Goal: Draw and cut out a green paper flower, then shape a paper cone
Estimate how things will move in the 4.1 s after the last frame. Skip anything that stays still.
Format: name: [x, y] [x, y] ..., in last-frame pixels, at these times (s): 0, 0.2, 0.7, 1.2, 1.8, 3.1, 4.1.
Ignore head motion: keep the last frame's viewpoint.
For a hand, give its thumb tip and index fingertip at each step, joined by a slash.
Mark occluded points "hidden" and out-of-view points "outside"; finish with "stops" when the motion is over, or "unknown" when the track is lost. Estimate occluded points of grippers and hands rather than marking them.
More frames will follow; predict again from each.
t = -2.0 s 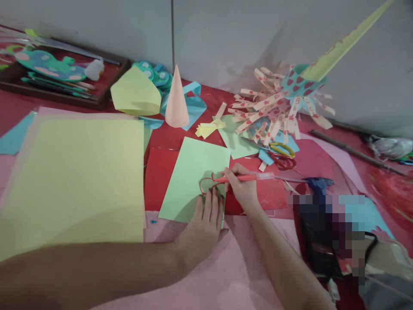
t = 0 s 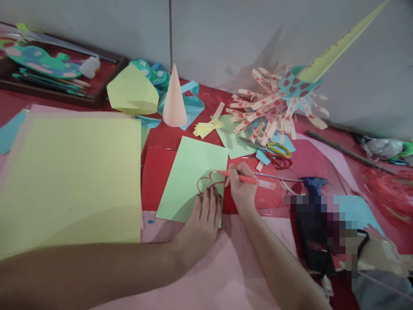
left hand: [223, 224]/[218, 198] [223, 223]/[219, 198] [223, 223]/[219, 198] [223, 223]/[219, 198] [223, 224]/[219, 198] [223, 224]/[219, 198] [226, 226]/[226, 202]
right hand: [231, 164]/[236, 180] [231, 164]/[236, 180] [233, 166]/[238, 182] [236, 168]/[245, 183] [235, 167]/[240, 183] [235, 169]/[243, 182] [239, 159]/[237, 159]

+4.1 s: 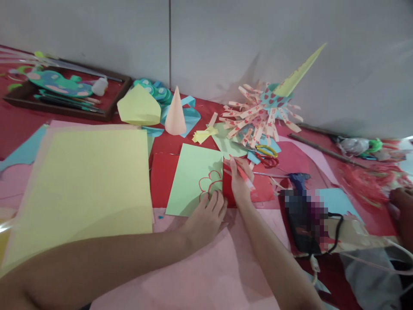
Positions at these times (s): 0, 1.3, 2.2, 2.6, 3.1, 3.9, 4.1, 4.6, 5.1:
light green paper sheet: [196, 182] [186, 179] [195, 180] [195, 179] stops
red marker pen: [242, 172] [236, 171] [231, 172] [232, 170] [243, 171] [230, 173] [230, 172] [235, 172] [238, 173]
left hand: [226, 219]/[225, 199] [229, 224]/[234, 211] [229, 220]/[230, 204] [224, 216]/[225, 200] [225, 221]/[232, 211] [219, 216]/[226, 204] stops
right hand: [233, 160]/[232, 160] [225, 160]/[223, 156] [218, 168]/[220, 160] [223, 163]/[224, 156] [230, 158]/[226, 163] [214, 165]/[221, 175] [214, 165]/[222, 175] [219, 163]/[225, 174] [224, 165]/[230, 176]

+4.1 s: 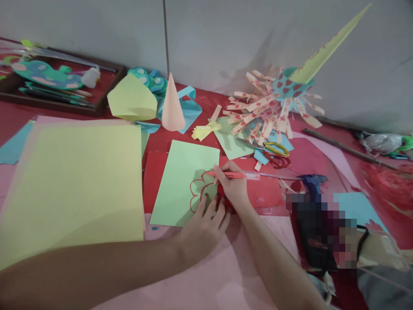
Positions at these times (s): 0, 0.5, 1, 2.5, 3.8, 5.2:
red marker pen: [232, 175] [238, 174] [241, 176] [246, 178] [254, 172] [229, 160]
left hand: [220, 222]/[227, 209] [219, 222]/[228, 209] [220, 222]/[228, 209] [220, 222]/[227, 209] [232, 266]/[235, 263] [216, 218]/[225, 202]
right hand: [214, 166]/[223, 177] [220, 164]/[227, 176] [226, 165]/[232, 178] [229, 171]/[238, 182] [251, 160]/[247, 155] [237, 160]/[237, 153]

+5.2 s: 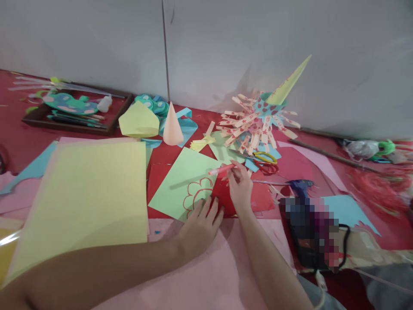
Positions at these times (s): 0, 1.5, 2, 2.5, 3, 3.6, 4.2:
red marker pen: [223, 169] [226, 184] [226, 183] [228, 184] [229, 183] [230, 186] [232, 187]
right hand: [229, 169]/[230, 163] [209, 175]/[217, 187] [211, 175]/[218, 186] [212, 174]/[218, 185] [212, 173]/[218, 185] [216, 173]/[221, 186] [218, 173]/[223, 186]

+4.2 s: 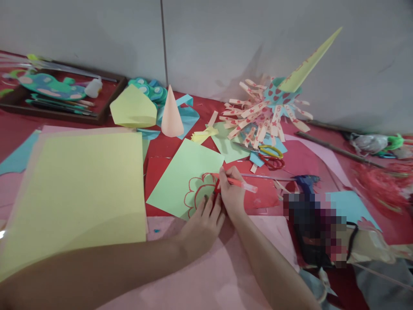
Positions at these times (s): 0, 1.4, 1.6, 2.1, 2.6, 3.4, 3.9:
red marker pen: [237, 183] [237, 177] [236, 177] [241, 178] stops
right hand: [221, 168]/[226, 182] [221, 165]/[227, 178] [220, 166]/[226, 178] [226, 165]/[234, 179] stops

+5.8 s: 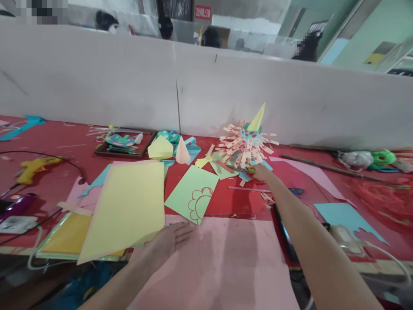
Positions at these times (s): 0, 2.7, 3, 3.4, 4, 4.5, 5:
light green paper sheet: [192, 194] [195, 161] [183, 154] [180, 156] [177, 158] [189, 161] [190, 161]
scissors with red and yellow handles: [248, 170] [228, 174] [218, 176] [212, 176] [211, 178] [217, 177] [216, 177]
left hand: [180, 222]/[195, 225] [194, 177]/[191, 175] [184, 169]/[179, 165] [185, 172]/[182, 171] [184, 175]/[182, 174] [192, 180]/[188, 179] [192, 180]/[190, 179]
right hand: [253, 176]/[249, 169] [222, 173]/[225, 179] [213, 178]/[214, 184] [209, 181]/[209, 186] [206, 185]/[208, 190] [211, 181]/[213, 189] [211, 182]/[214, 189]

